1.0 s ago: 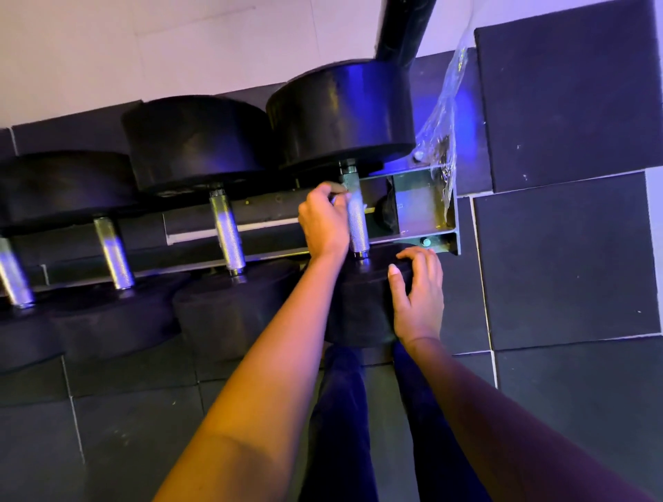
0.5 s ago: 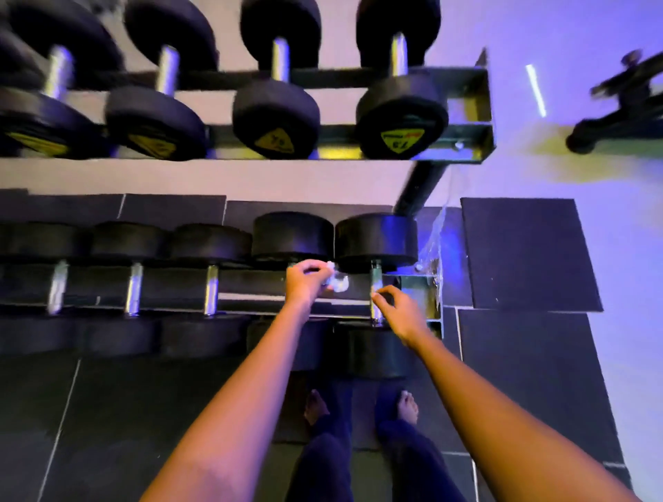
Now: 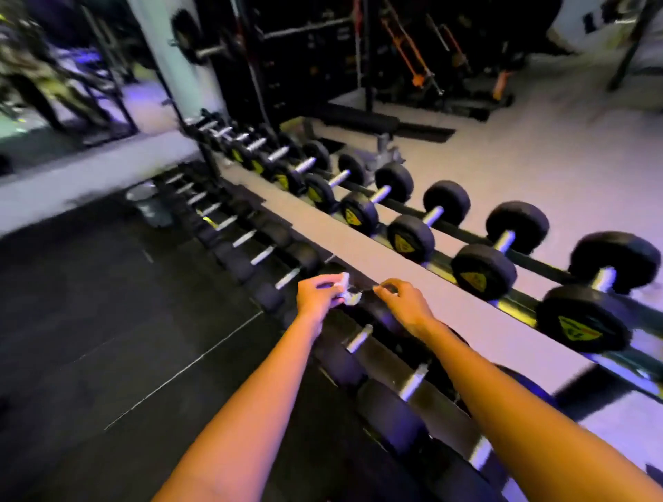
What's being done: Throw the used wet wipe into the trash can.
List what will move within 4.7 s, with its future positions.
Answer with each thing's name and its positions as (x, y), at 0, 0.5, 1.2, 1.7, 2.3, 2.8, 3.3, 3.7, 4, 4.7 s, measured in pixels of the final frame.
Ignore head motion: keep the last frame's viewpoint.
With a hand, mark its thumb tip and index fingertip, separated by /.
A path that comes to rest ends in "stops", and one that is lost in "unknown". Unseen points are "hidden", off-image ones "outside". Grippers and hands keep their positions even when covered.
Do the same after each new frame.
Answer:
crumpled white wet wipe: (347, 291) (139, 263) (70, 202) (51, 178) (51, 149) (81, 136) (106, 146) (110, 157) (123, 178) hidden
left hand: (342, 290)/(344, 277) (131, 262)/(130, 254) (65, 200)/(64, 199) (46, 178)/(46, 176) (48, 148)/(49, 148) (80, 139)/(80, 136) (105, 146)/(106, 144) (109, 156)/(110, 158) (121, 178)/(122, 180) (122, 165)/(120, 162)
right hand: (374, 288)/(374, 292) (175, 260)/(182, 266) (85, 192)/(93, 199) (61, 170)/(67, 177) (60, 145)/(65, 151) (85, 133)/(89, 138) (109, 143)/(111, 147) (117, 155)/(116, 158) (133, 173)/(132, 175) (142, 182)/(142, 185)

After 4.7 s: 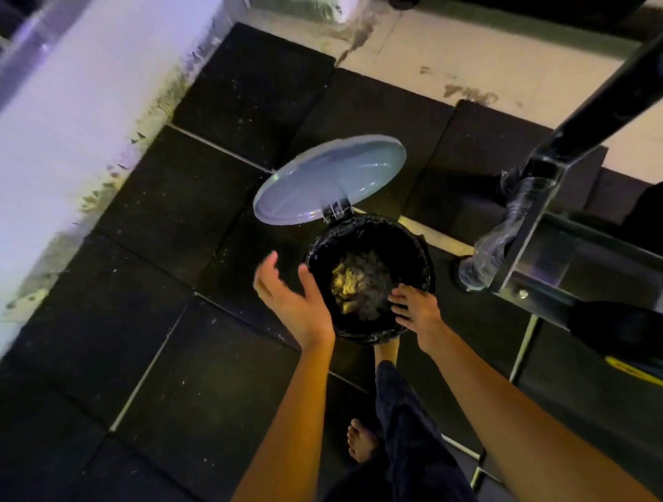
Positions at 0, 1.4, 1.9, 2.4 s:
left hand: (303, 267)/(277, 252) outside outside outside
right hand: (398, 290)/(388, 295) outside outside outside

